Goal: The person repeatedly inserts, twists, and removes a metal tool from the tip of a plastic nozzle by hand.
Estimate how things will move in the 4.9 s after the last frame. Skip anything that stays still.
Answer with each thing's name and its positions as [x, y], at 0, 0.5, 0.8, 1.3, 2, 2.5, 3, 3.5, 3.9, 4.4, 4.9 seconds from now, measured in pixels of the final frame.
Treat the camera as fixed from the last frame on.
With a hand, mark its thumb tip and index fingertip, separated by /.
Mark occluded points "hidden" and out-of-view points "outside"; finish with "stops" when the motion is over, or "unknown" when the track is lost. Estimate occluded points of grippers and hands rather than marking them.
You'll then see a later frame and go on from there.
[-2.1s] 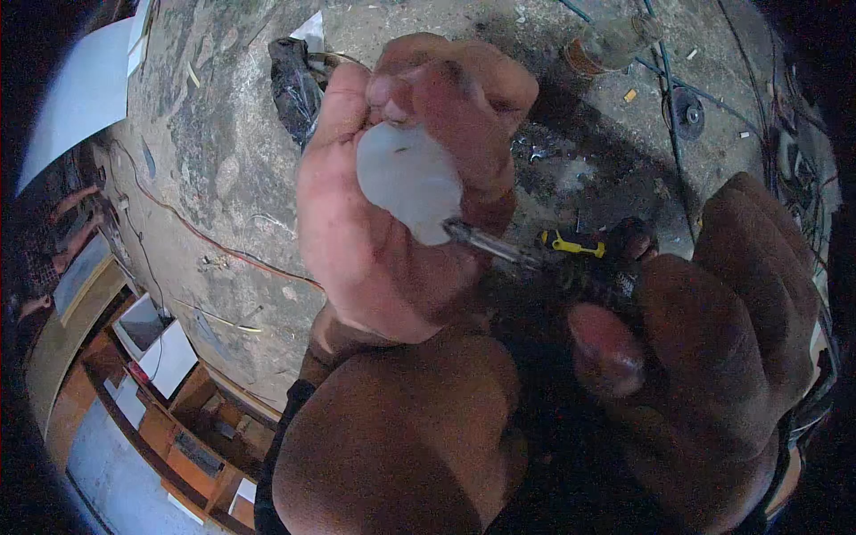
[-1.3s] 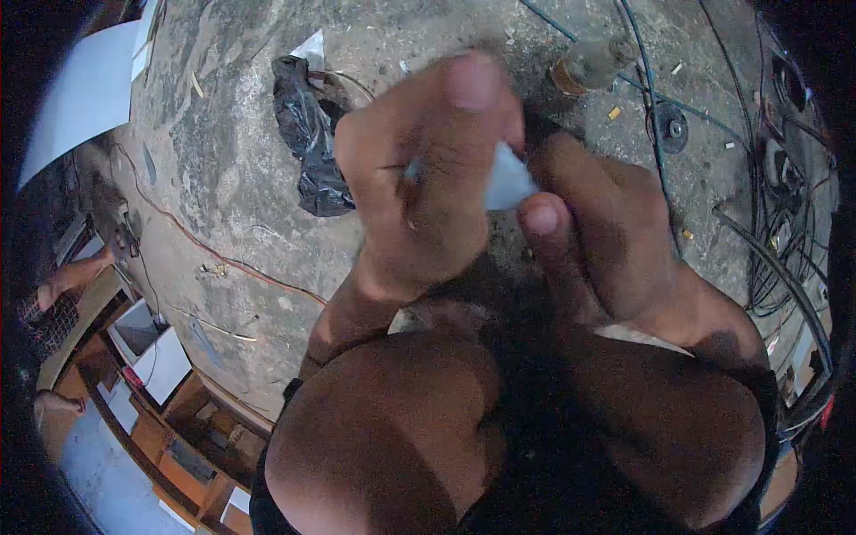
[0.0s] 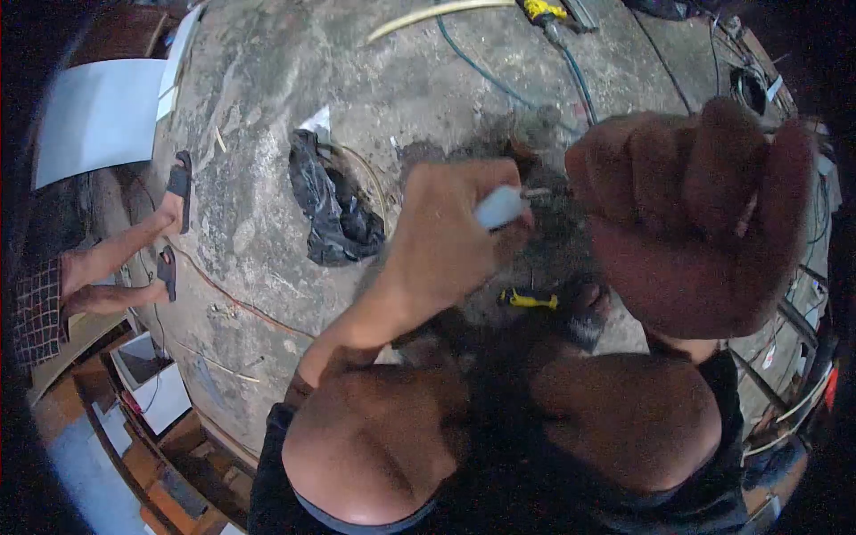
small translucent white plastic nozzle bottle: [498, 207] [481, 201] [489, 202] [478, 213] [474, 227] [385, 201] [316, 221] [424, 262] [458, 308] [451, 318] [453, 331]
thin metal tool bit: [548, 191] [506, 185] [515, 183] hidden hidden hidden [517, 239] [496, 260] [510, 285] [526, 322] [533, 336]
left hand: [521, 230]/[509, 209] [511, 217]/[499, 200] [486, 216]/[481, 197] [485, 220]/[479, 203] [445, 212]/[440, 214] [364, 196]/[362, 195] [354, 207]/[335, 222] [469, 241]/[437, 254] [475, 291]/[456, 279] [480, 322]/[471, 278] [486, 316]/[472, 280]
right hand: [591, 130]/[538, 199] [496, 138]/[508, 150] [526, 133]/[547, 153] [480, 184]/[494, 196] [501, 250]/[500, 243] [546, 262]/[551, 263] [532, 241]/[540, 253] [500, 261]/[513, 254] [513, 298]/[520, 265] [539, 345]/[542, 304] [541, 350]/[556, 312]

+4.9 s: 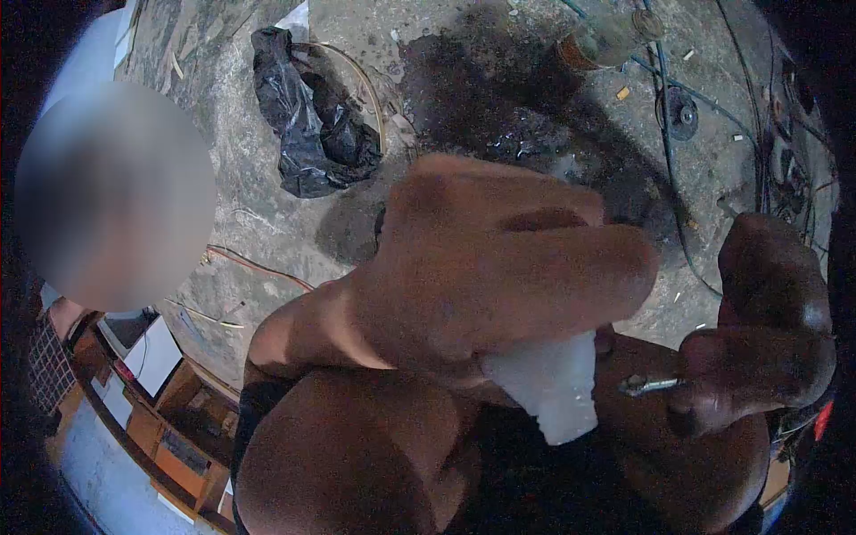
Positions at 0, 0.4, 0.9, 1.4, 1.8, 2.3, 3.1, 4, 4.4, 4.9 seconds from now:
small translucent white plastic nozzle bottle: [548, 380] [549, 377] [542, 392] [551, 375] hidden [703, 103] hidden hidden hidden hidden
thin metal tool bit: [663, 384] [675, 404] [685, 415] [671, 402] hidden hidden hidden hidden hidden hidden
left hand: [601, 347]/[599, 290] [607, 370]/[608, 299] [606, 374]/[594, 298] [613, 399]/[586, 313] unknown
right hand: [664, 401]/[714, 364] [667, 414]/[716, 377] [682, 400]/[729, 363] [702, 360]/[742, 333] unknown

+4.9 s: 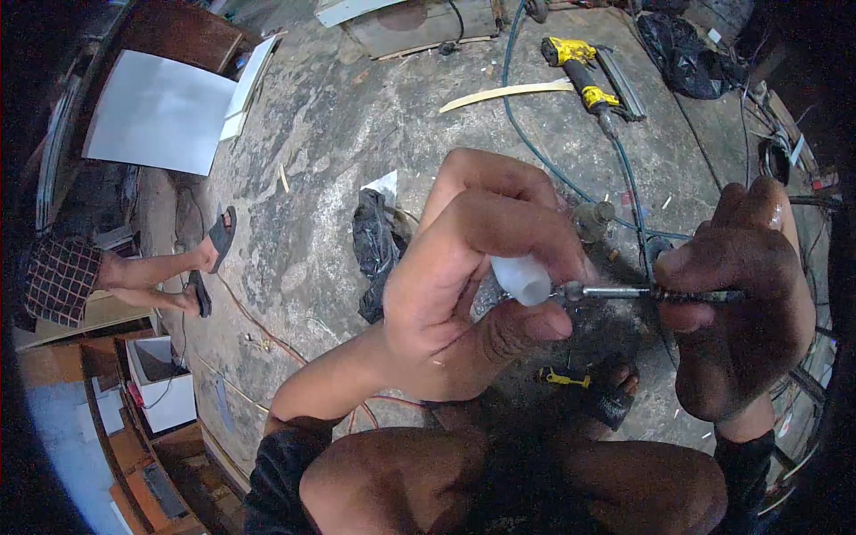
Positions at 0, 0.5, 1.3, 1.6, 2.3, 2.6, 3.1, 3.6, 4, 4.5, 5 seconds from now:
small translucent white plastic nozzle bottle: [520, 278] [535, 292] [527, 286] [523, 310] [541, 337] [582, 322] [582, 268] [554, 260] [577, 250] [596, 249] [558, 292]
thin metal tool bit: [650, 293] [639, 329] [635, 361] [649, 393] [668, 431] [632, 295] [632, 259] [633, 259] [627, 256] [645, 238] [615, 277]
left hand: [575, 373]/[545, 272] [598, 371]/[555, 294] [594, 381]/[511, 173] [559, 374]/[522, 150] [616, 385]/[606, 225] [624, 350]/[606, 247] [601, 316]/[594, 228] [591, 298]/[566, 196] [584, 289]/[581, 218] [587, 269]/[585, 202] [550, 288]/[543, 265]
right hand: [645, 325]/[679, 286] [678, 331]/[681, 319] [634, 384]/[674, 361] [665, 395]/[691, 389] [705, 404]/[739, 387] [616, 364]/[663, 330] [650, 262]/[676, 230] [577, 292]/[648, 229] [559, 283]/[645, 216] [682, 246]/[626, 219] [566, 316]/[589, 295]

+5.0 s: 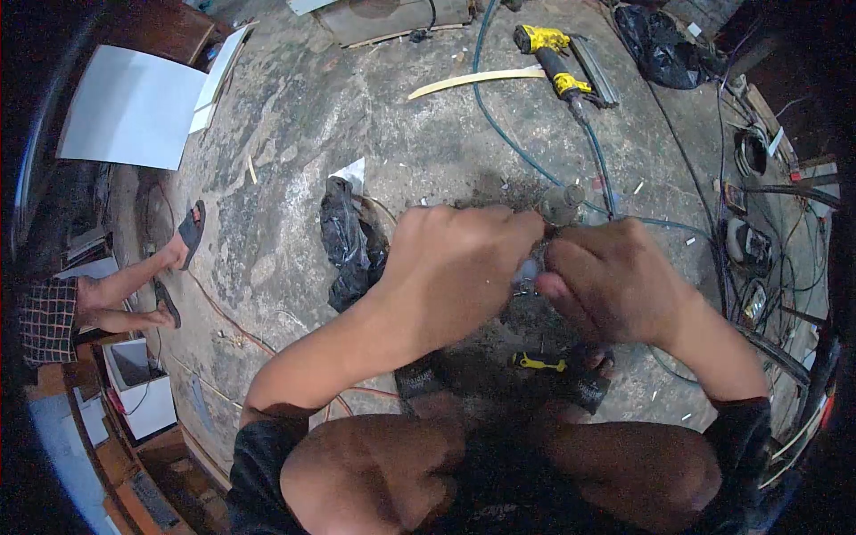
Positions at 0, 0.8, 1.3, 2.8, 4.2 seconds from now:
small translucent white plastic nozzle bottle: [527, 270] [430, 242] [446, 232] [383, 179] [498, 297]
thin metal tool bit: [586, 252] [560, 288] [567, 275] [544, 281] [639, 280]
left hand: [519, 266]/[511, 243] [417, 227]/[424, 215] [463, 247]/[464, 211] [374, 176]/[389, 146] [504, 300]/[482, 261]
right hand: [536, 294]/[560, 272] [578, 292]/[590, 290] [605, 275]/[600, 268] [565, 288]/[562, 278] [686, 325]/[675, 256]

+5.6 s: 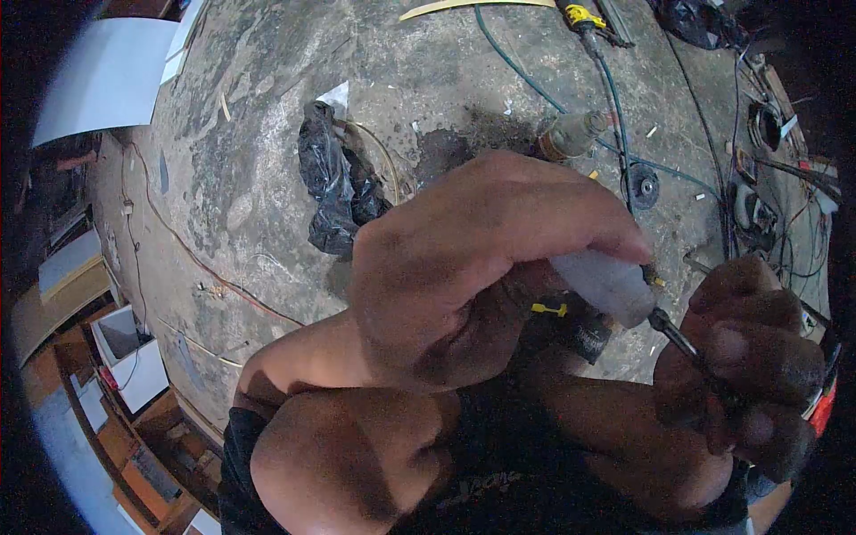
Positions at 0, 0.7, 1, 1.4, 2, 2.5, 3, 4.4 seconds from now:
small translucent white plastic nozzle bottle: [606, 284] [587, 234] [516, 298] [371, 188] [441, 205] [469, 238] [503, 269] [525, 248]
thin metal tool bit: [693, 354] hidden hidden hidden [575, 248] [517, 265] hidden hidden
left hand: [594, 324]/[586, 244] [587, 253]/[596, 200] [493, 276]/[497, 265] [373, 169]/[380, 156] [506, 179]/[460, 199] [497, 210]/[480, 216] [498, 242]/[494, 238] [508, 234]/[507, 224]
right hand: [673, 398]/[740, 444] [596, 254]/[606, 229] [551, 321]/[553, 302] [593, 300]/[589, 280] [589, 273]/[611, 232] [551, 307]/[551, 271] [511, 296]/[544, 286] [538, 265]/[539, 259]

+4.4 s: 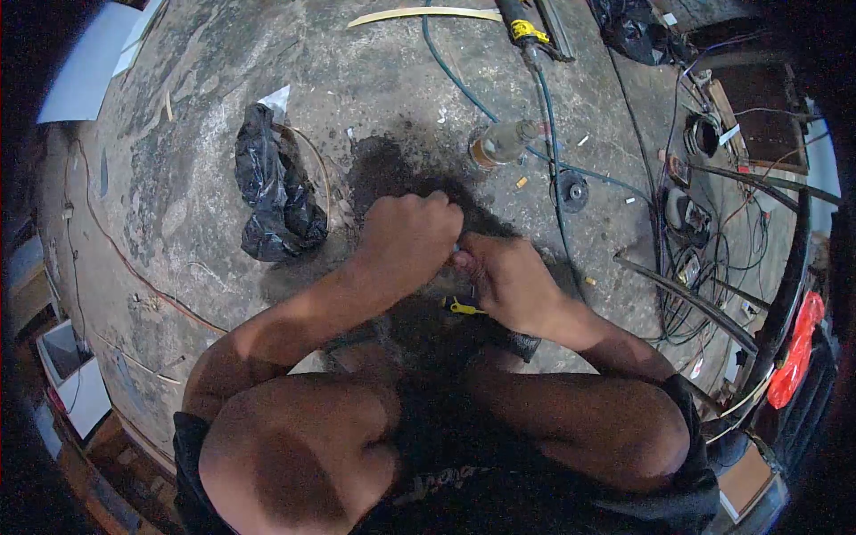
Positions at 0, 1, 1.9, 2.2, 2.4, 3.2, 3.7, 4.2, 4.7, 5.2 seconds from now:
small translucent white plastic nozzle bottle: [455, 249] hidden [419, 210] [448, 233] [403, 208] [421, 236] hidden hidden hidden hidden
thin metal tool bit: hidden [458, 285] [470, 233] [460, 230] [461, 250] [476, 271] [507, 198] hidden hidden hidden
left hand: [438, 236]/[437, 227] [349, 196]/[347, 194] [440, 213]/[417, 200] [435, 232]/[436, 202] [372, 198]/[377, 181] [438, 249]/[413, 229] [488, 277]/[509, 207] [477, 206]/[470, 177] [469, 219]/[464, 212] [473, 216]/[466, 210]
right hand: [468, 265]/[468, 259] [487, 299]/[480, 291] [488, 237]/[494, 224] [464, 250]/[469, 239] [486, 263]/[482, 254] [494, 327]/[501, 304] [463, 204]/[483, 164] [529, 124]/[532, 169] [496, 167]/[523, 176] [509, 161]/[537, 174]

